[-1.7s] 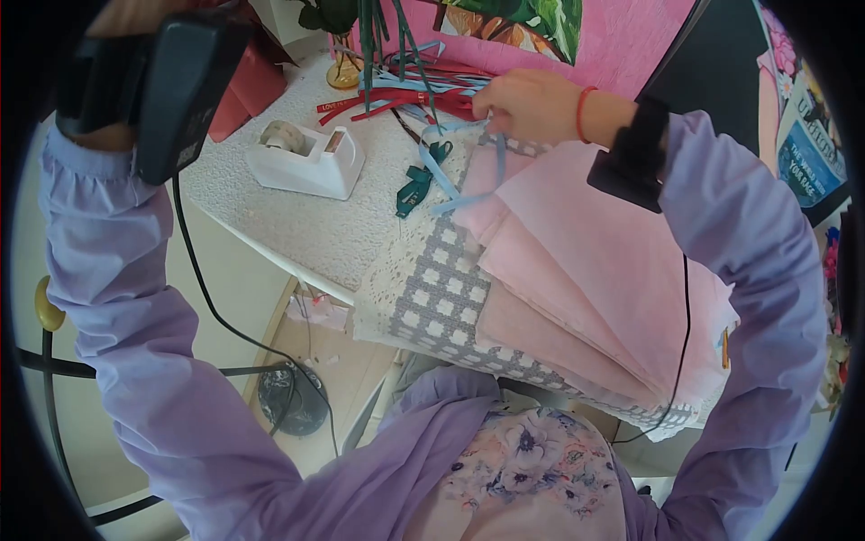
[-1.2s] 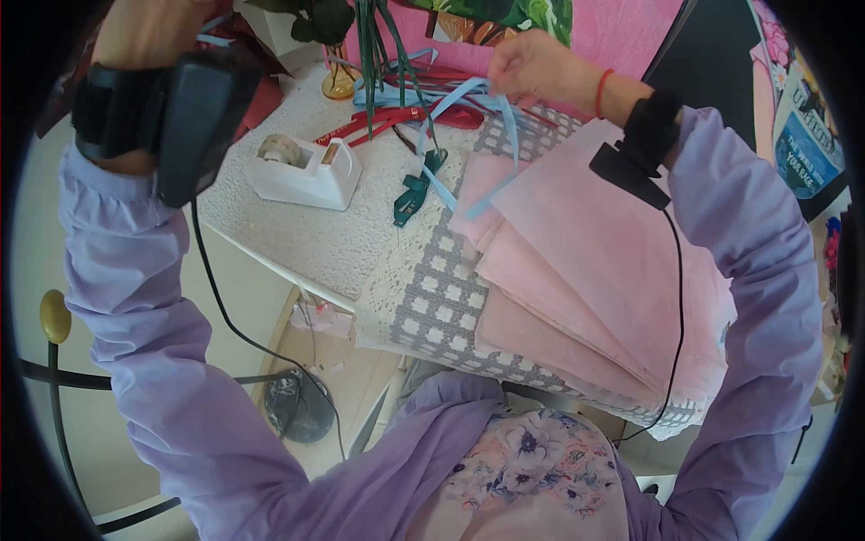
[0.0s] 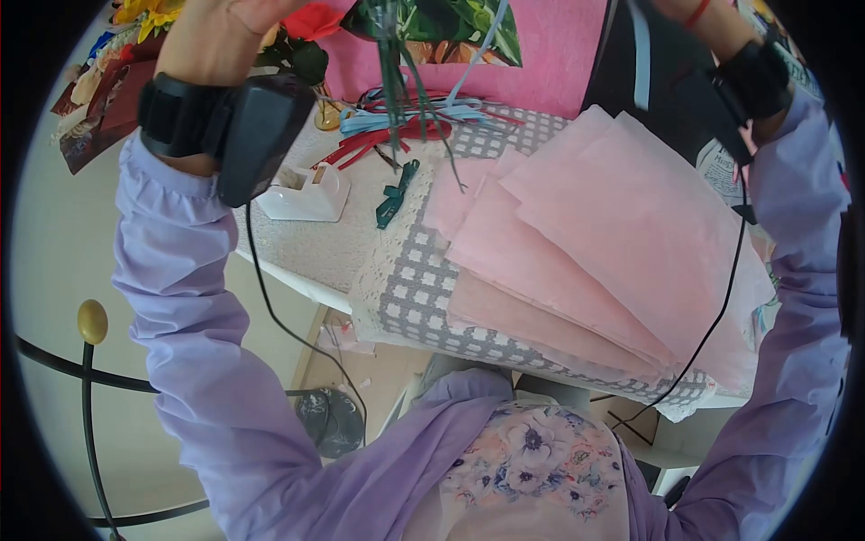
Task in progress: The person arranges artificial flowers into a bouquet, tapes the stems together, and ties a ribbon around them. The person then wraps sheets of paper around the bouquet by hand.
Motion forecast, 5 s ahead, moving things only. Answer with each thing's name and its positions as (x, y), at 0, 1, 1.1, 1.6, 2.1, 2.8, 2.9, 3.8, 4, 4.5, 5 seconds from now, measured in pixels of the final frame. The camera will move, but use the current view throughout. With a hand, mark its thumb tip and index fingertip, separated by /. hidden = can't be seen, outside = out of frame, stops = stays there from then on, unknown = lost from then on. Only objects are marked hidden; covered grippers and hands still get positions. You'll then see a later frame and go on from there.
bouquet of artificial roses: hidden (272, 57) (276, 57) (288, 4) outside outside outside (681, 237) (675, 235) (647, 257) (673, 240)
red printed ribbon: hidden (392, 81) (396, 69) (434, 22) outside outside outside (698, 282) (693, 282) (688, 256) (684, 253)

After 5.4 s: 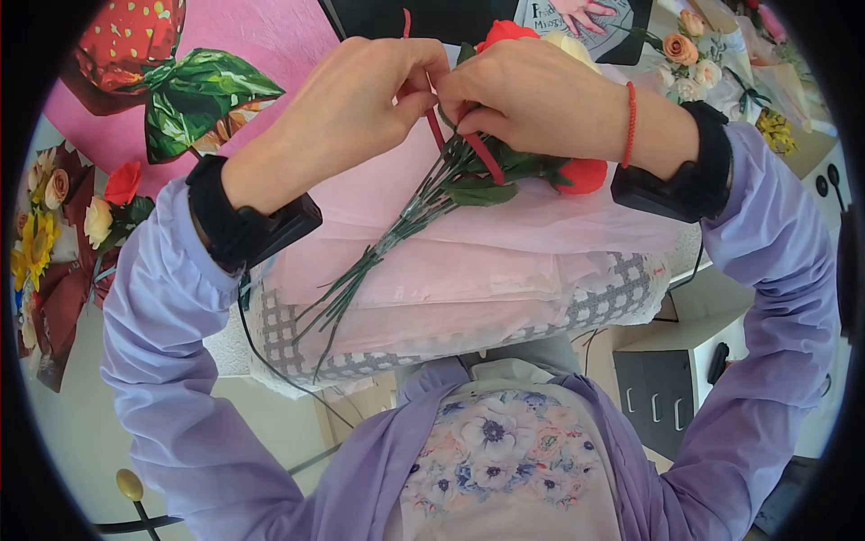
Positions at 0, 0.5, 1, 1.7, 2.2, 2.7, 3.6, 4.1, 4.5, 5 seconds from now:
bouquet of artificial roses: (457, 173) (457, 173) (457, 173) (457, 173) (472, 161) (477, 148) (475, 156) (487, 159) (479, 157) (477, 164)
red printed ribbon: (480, 151) (468, 140) (467, 139) (465, 140) (480, 135) (485, 120) (480, 118) (479, 114) (480, 113) (483, 131)
left hand: (418, 94)/(434, 86) (437, 72)/(448, 42) (370, 49)/(372, 28) (435, 76)/(465, 88) (451, 108)/(471, 119) (455, 90)/(472, 102) (463, 100)/(471, 110) (466, 111)/(487, 115) (466, 97)/(485, 114) (470, 95)/(484, 108)
right hand: (472, 122)/(461, 112) (462, 120)/(458, 116) (466, 120)/(466, 113) (463, 117)/(459, 111) (484, 114)/(483, 105) (481, 94)/(480, 81) (479, 75)/(477, 76) (465, 68)/(470, 62) (474, 58)/(489, 53) (480, 104)/(498, 100)

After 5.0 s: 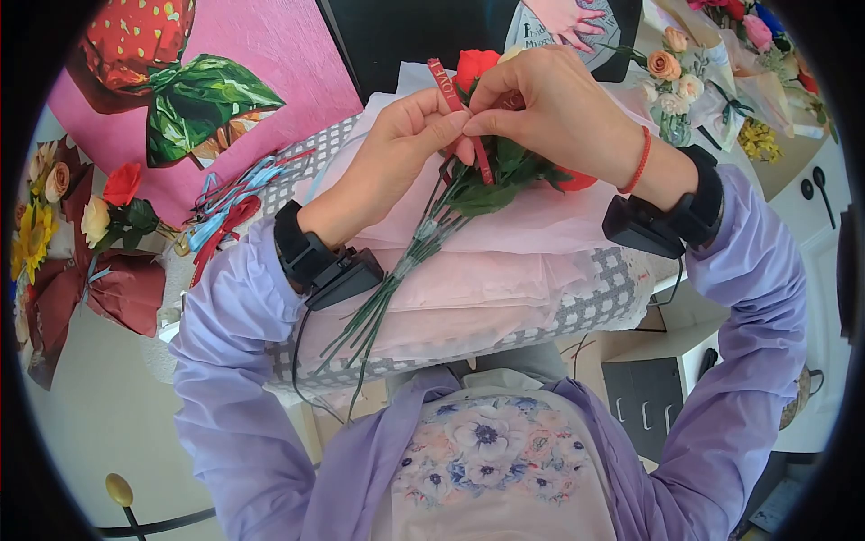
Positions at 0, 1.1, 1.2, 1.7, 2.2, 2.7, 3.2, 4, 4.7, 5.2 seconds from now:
red printed ribbon: (477, 146) (475, 141) (475, 142) (476, 138) (473, 133) (481, 146) (481, 148) (466, 152) (465, 155) (520, 137)
left hand: (466, 113)/(479, 124) (462, 145)/(469, 133) (463, 143)/(469, 135) (453, 139)/(458, 134) (430, 125)/(420, 120) (427, 132)/(424, 143) (452, 116)/(455, 133) (456, 117)/(461, 136) (456, 150)/(463, 140) (450, 117)/(452, 124)
right hand: (476, 120)/(492, 117) (485, 116)/(493, 113) (486, 116)/(492, 116) (488, 114)/(492, 112) (511, 92)/(527, 86) (543, 145)/(549, 145) (534, 132)/(544, 128) (495, 120)/(506, 109) (510, 169)/(517, 163) (524, 154)/(534, 141)

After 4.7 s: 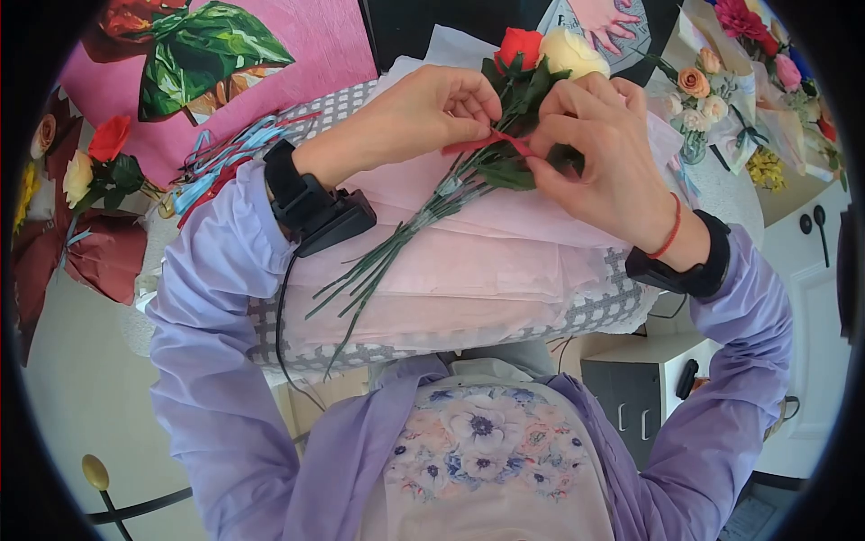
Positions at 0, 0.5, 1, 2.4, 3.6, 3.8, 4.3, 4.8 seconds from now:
red printed ribbon: (497, 137) (559, 128) (538, 94) (540, 91) (535, 88) (535, 89) (518, 121) (526, 99)
left hand: (487, 130)/(495, 120) (485, 94)/(484, 102) (489, 95)/(489, 101) (472, 96)/(467, 115) (479, 109)/(483, 118) (487, 115)/(490, 123) (500, 122)/(502, 125) (500, 117)/(500, 113)
right hand: (546, 159)/(555, 154) (563, 146)/(576, 135) (557, 113)/(549, 124) (562, 105)/(558, 119) (560, 104)/(556, 115) (558, 103)/(555, 115) (534, 139)/(539, 133) (547, 104)/(559, 108)

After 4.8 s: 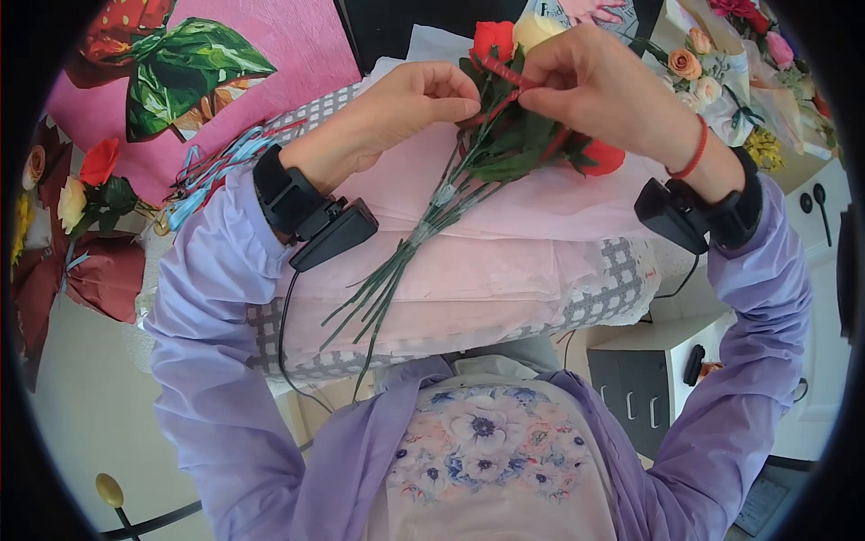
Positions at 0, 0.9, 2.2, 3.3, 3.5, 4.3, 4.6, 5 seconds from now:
bouquet of artificial roses: (487, 146) (510, 142) (517, 140) (522, 134) (526, 134) (511, 138) (514, 133) (506, 139)
red printed ribbon: (508, 92) (548, 90) (547, 118) (552, 156) (545, 157) (525, 182) (529, 180) (525, 122)
left hand: (483, 112)/(483, 108) (506, 92)/(506, 105) (523, 105)/(514, 102) (506, 98)/(517, 96) (508, 100)/(516, 99) (510, 131)/(501, 132) (511, 100)/(503, 107) (513, 67)/(510, 72)
right hand: (530, 96)/(543, 99) (552, 40)/(561, 66) (574, 128)/(578, 145) (579, 170)/(581, 191) (566, 166)/(563, 183) (540, 155)/(544, 168) (555, 148)/(555, 151) (533, 94)/(540, 95)

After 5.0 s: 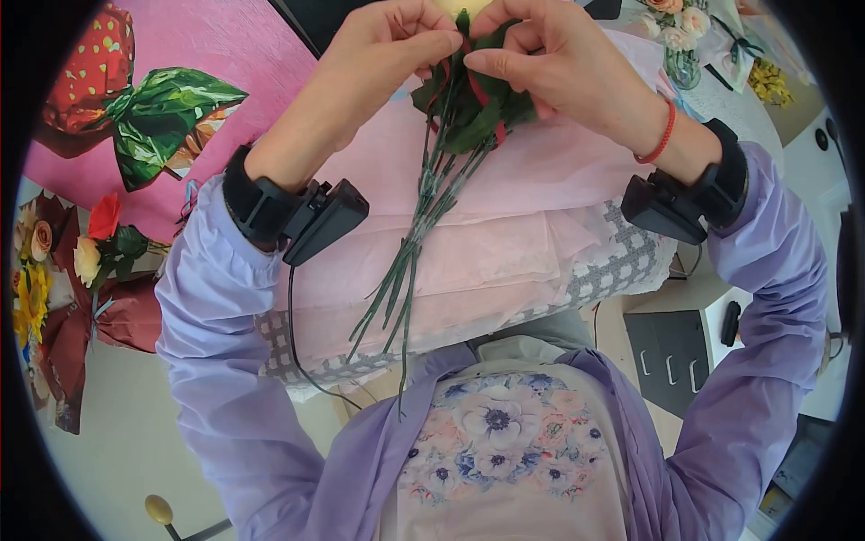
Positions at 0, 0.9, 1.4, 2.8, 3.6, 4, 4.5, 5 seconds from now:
bouquet of artificial roses: (462, 115) (454, 97) (461, 105) (463, 91) (473, 105) (465, 101) (461, 105) (462, 109)
red printed ribbon: (480, 92) (466, 66) (476, 62) (480, 40) (480, 66) (468, 51) (464, 51) (474, 76)
left hand: (452, 37)/(454, 43) (439, 5)/(465, 1) (451, 72)/(425, 62) (463, 41)/(461, 62) (474, 46)/(477, 67) (464, 31)/(462, 61) (463, 39)/(454, 50) (457, 84)/(465, 64)
right hand: (478, 60)/(488, 58) (464, 47)/(463, 52) (467, 44)/(465, 43) (471, 14)/(464, 5) (474, 42)/(479, 41) (486, 64)/(496, 64) (478, 59)/(487, 76) (485, 62)/(486, 74)

